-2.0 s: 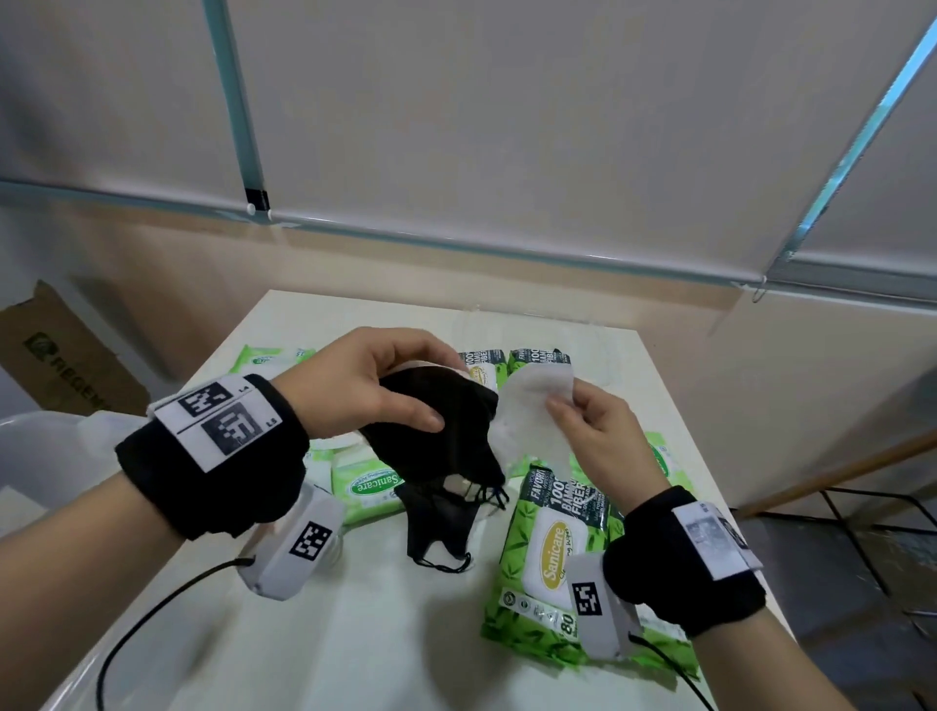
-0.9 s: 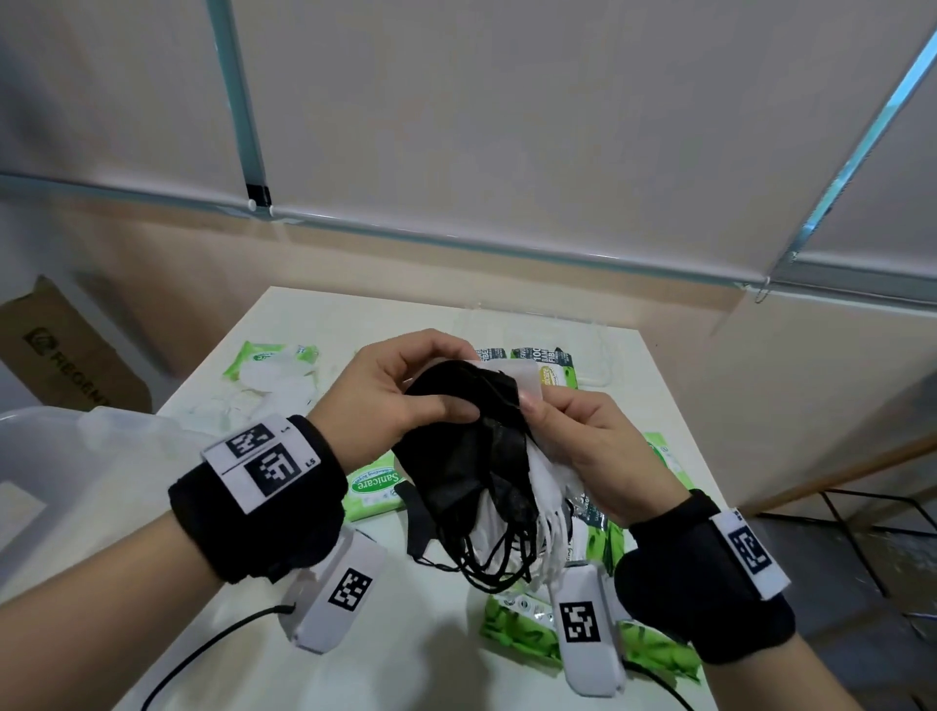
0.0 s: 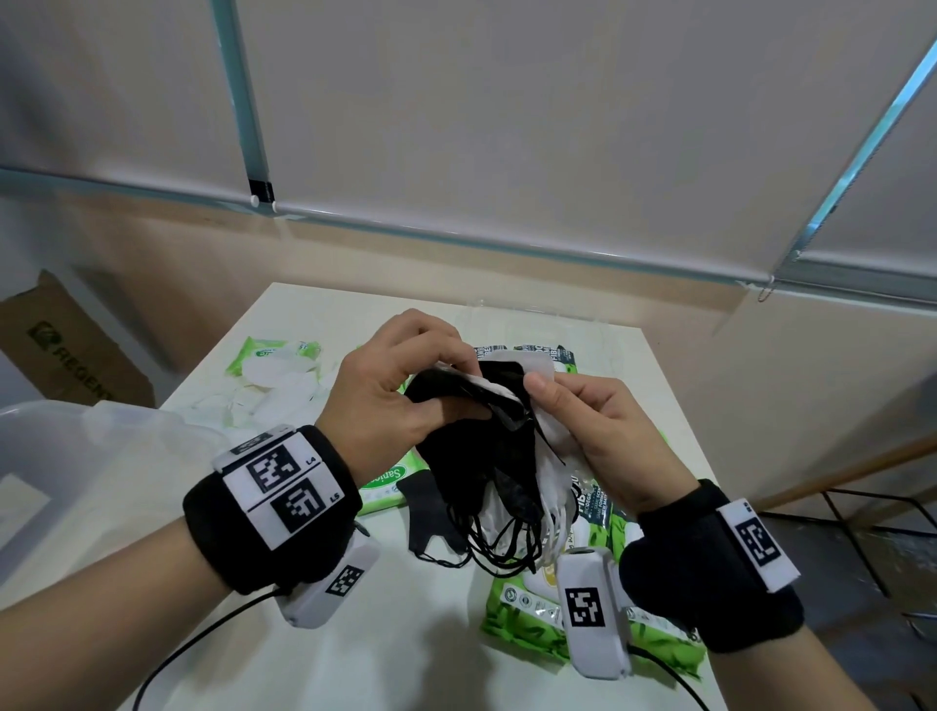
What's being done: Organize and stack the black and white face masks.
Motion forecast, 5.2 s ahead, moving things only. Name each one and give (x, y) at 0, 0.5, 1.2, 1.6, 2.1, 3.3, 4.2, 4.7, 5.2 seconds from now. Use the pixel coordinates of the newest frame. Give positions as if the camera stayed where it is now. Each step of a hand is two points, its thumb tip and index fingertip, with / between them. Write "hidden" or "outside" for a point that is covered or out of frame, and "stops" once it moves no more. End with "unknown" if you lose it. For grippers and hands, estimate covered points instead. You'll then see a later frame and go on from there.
stack of black face masks: (477, 447) (487, 442) (478, 438) (469, 448) (468, 439) (484, 450) (535, 456) (529, 468) (521, 461)
stack of white face masks: (550, 462) (558, 461) (573, 383) (526, 388) (530, 400) hidden hidden (511, 395) (491, 377)
left hand: (487, 396)/(476, 371) (501, 413)/(497, 379) (413, 376)/(422, 359) (458, 377)/(471, 390) (466, 398)/(440, 403) (483, 396)/(498, 380) (470, 490)/(510, 361) (485, 453)/(513, 377) (481, 531)/(514, 408)
right hand: (527, 378)/(503, 404) (514, 384)/(511, 414) (544, 405)/(532, 404) (493, 403)/(505, 427) (516, 372)/(546, 414) (480, 425)/(469, 422) (536, 411)/(505, 413) (513, 459)/(490, 435) (501, 476)/(497, 422)

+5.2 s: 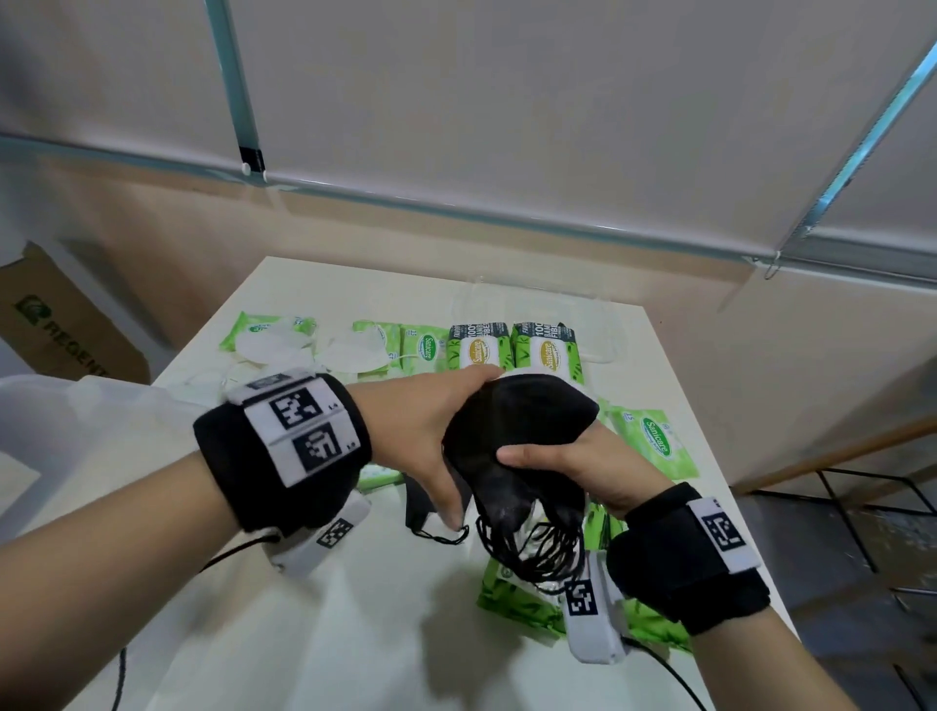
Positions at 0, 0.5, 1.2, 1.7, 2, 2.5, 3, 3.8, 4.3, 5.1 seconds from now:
stack of black face masks: (520, 440) (475, 424) (480, 436) (534, 446) (535, 453) (536, 445) (514, 455) (525, 435) (511, 448) (489, 450)
stack of white face masks: (490, 354) (471, 336) (502, 374) (539, 394) (539, 403) (542, 394) (548, 399) (557, 396) (532, 405) (518, 396)
single black face mask: (425, 501) (425, 501) (425, 501) (450, 476) (450, 474) (483, 373) (507, 446) (477, 462) hidden hidden
left hand: (477, 511)/(513, 386) (490, 412)/(486, 387) (515, 418)/(511, 410) (446, 473)/(434, 432) (436, 475)/(432, 458) (469, 395)/(469, 373) (499, 437)/(487, 425) (446, 517)/(486, 414) (512, 423)/(496, 409) (489, 413)/(498, 346)
right hand: (499, 455)/(495, 400) (520, 456)/(511, 440) (500, 449)/(507, 386) (544, 453)/(534, 433) (542, 453)/(533, 430) (544, 443)/(541, 422) (509, 451)/(499, 433) (533, 426)/(529, 411) (539, 457)/(498, 413) (511, 434)/(493, 449)

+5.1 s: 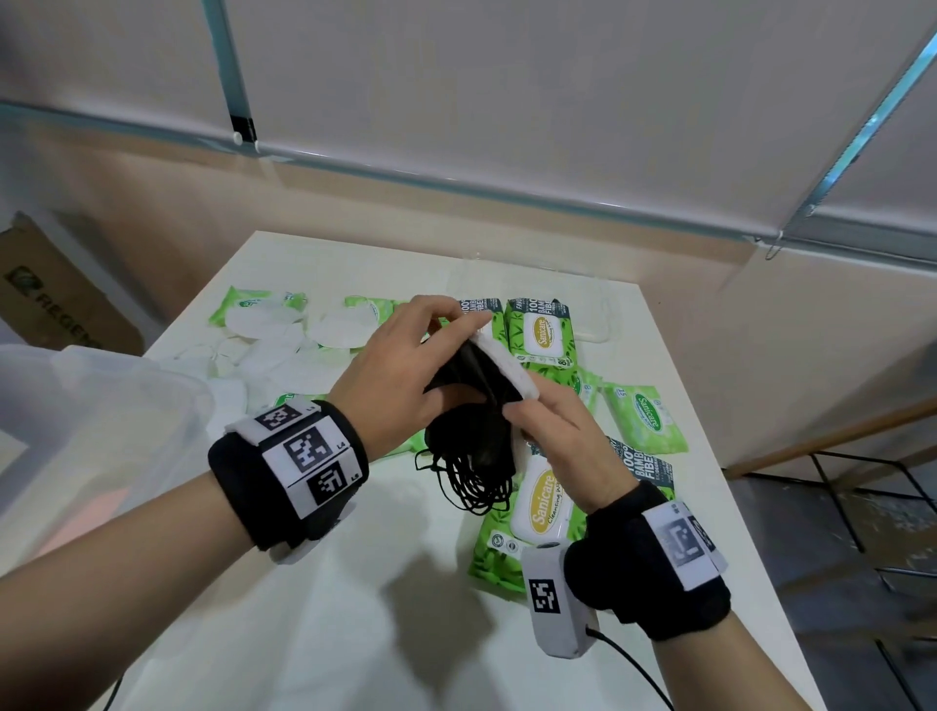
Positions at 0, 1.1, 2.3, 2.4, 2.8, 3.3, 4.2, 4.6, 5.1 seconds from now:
stack of black face masks: (474, 418) (467, 427) (431, 401) (418, 399) (411, 393) (459, 422) (457, 429) (452, 433) (447, 424)
stack of white face masks: (505, 364) (505, 370) (554, 375) (573, 377) (558, 360) (496, 357) (518, 400) (499, 378) (524, 407)
left hand: (476, 381)/(486, 314) (474, 380)/(482, 349) (435, 382)/(428, 329) (421, 375)/(417, 316) (427, 365)/(437, 358) (470, 394)/(450, 381) (467, 401)/(471, 354) (466, 402)/(449, 381) (448, 377)/(431, 376)
right hand: (497, 401)/(477, 416) (520, 377)/(521, 390) (534, 377)/(519, 362) (552, 370)/(539, 364) (529, 368)/(521, 373) (506, 340)/(515, 399) (505, 369)/(477, 383) (484, 389)/(468, 384) (511, 371)/(500, 379)

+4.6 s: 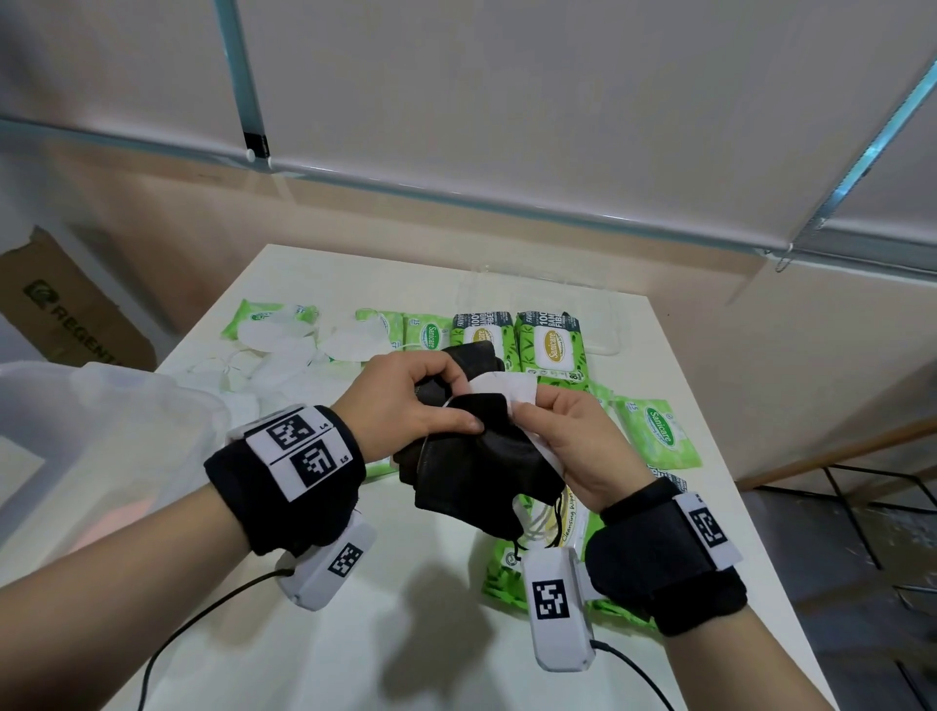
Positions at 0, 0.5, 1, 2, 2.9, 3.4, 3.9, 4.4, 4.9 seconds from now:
stack of black face masks: (468, 452) (464, 443) (443, 438) (472, 430) (506, 426) (511, 425) (511, 440) (506, 450) (499, 445)
stack of white face masks: (515, 396) (541, 425) (560, 417) (534, 412) hidden hidden hidden hidden hidden
left hand: (483, 420)/(467, 400) (465, 395)/(448, 395) (452, 401)/(444, 371) (468, 395)/(480, 377) (471, 517)/(489, 353) (449, 424)/(470, 359) (465, 436)/(477, 374) (500, 424)/(485, 393) (483, 386)/(480, 379)
right hand: (501, 407)/(485, 402) (527, 389)/(516, 398) (588, 374)/(583, 387) (534, 377)/(520, 400) (524, 397)/(512, 387) (501, 399)/(492, 383) (509, 407)/(491, 396) (498, 410)/(490, 400) (496, 414)/(483, 400)

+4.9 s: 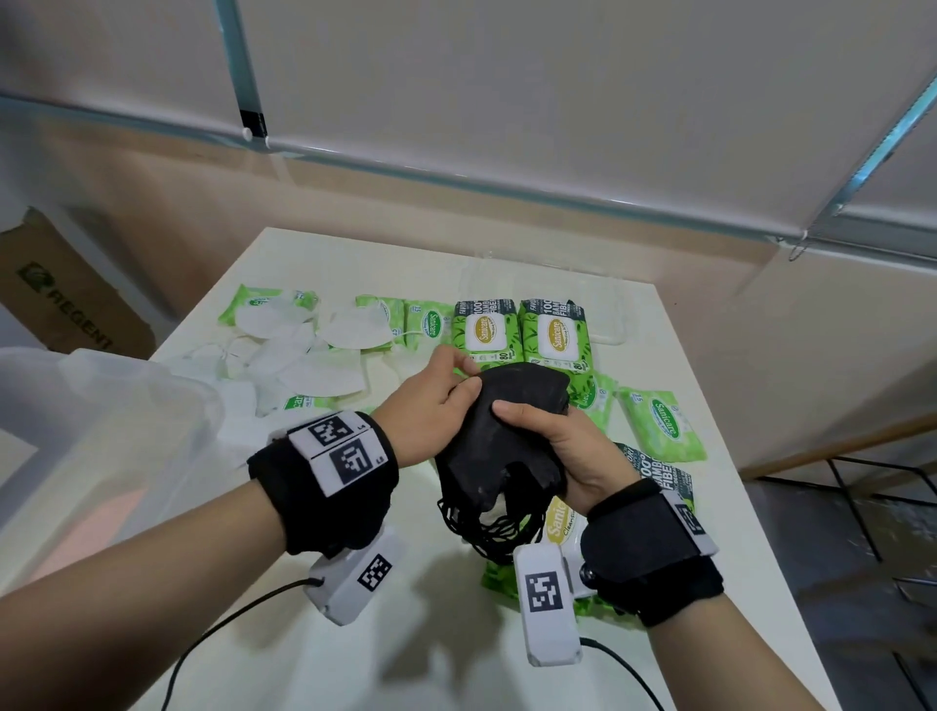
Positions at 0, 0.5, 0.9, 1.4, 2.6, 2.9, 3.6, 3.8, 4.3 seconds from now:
stack of black face masks: (501, 440) (509, 443) (499, 447) (467, 421) (460, 410) (435, 417) (427, 449) (415, 477) (392, 496)
stack of white face masks: hidden hidden hidden hidden (512, 368) (488, 377) (498, 438) (490, 464) (454, 455)
left hand: (485, 378)/(481, 371) (473, 439)/(472, 403) (514, 453)/(511, 405) (481, 433)/(472, 390) (466, 411)/(458, 373) (448, 431)/(454, 391) (438, 465)/(437, 339) (425, 488)/(431, 366) (409, 486)/(384, 402)
right hand: (498, 408)/(484, 393) (492, 421)/(482, 400) (483, 445)/(487, 393) (508, 449)/(507, 435) (508, 441)/(513, 415) (527, 426)/(516, 384) (466, 393)/(459, 436) (456, 420)/(462, 455) (405, 420)/(423, 465)

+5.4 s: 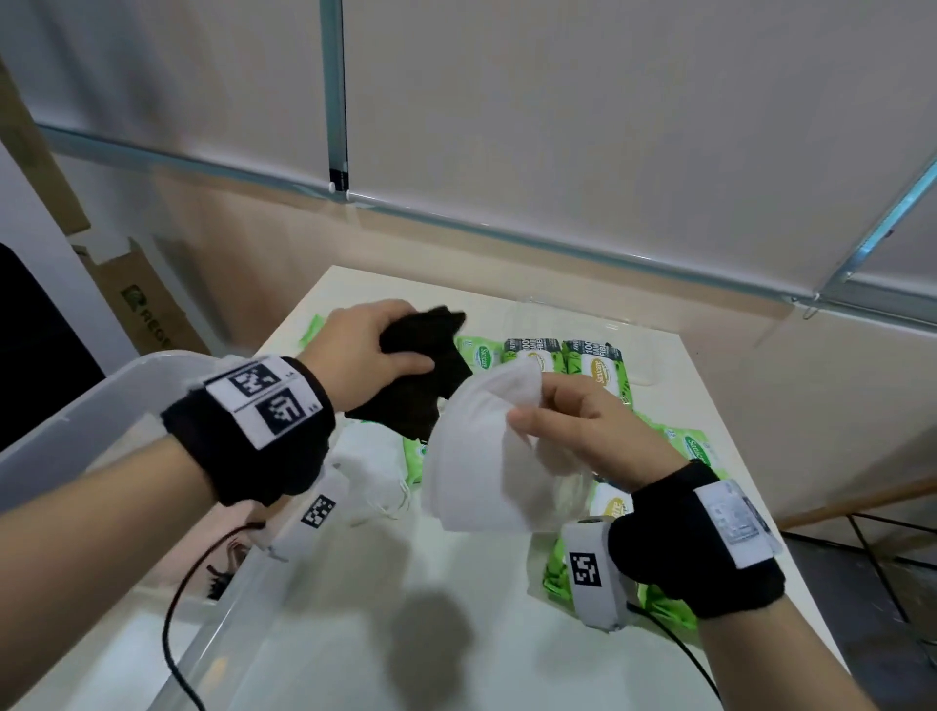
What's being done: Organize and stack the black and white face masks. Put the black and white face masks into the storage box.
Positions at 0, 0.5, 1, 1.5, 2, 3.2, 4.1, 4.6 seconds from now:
stack of black face masks: (413, 374) (498, 336) (476, 338) (471, 326) (377, 260) hidden hidden hidden
stack of white face masks: (490, 454) (469, 433) (465, 420) (459, 412) (378, 352) hidden hidden hidden
left hand: (430, 354)/(424, 333) (506, 338)/(498, 373) (457, 482)/(459, 339) (434, 482)/(427, 383) (375, 409)/(379, 352) unknown
right hand: (509, 417)/(493, 418) (486, 385)/(488, 392) (465, 364)/(473, 404) (445, 356)/(450, 376) (420, 407)/(419, 407) unknown

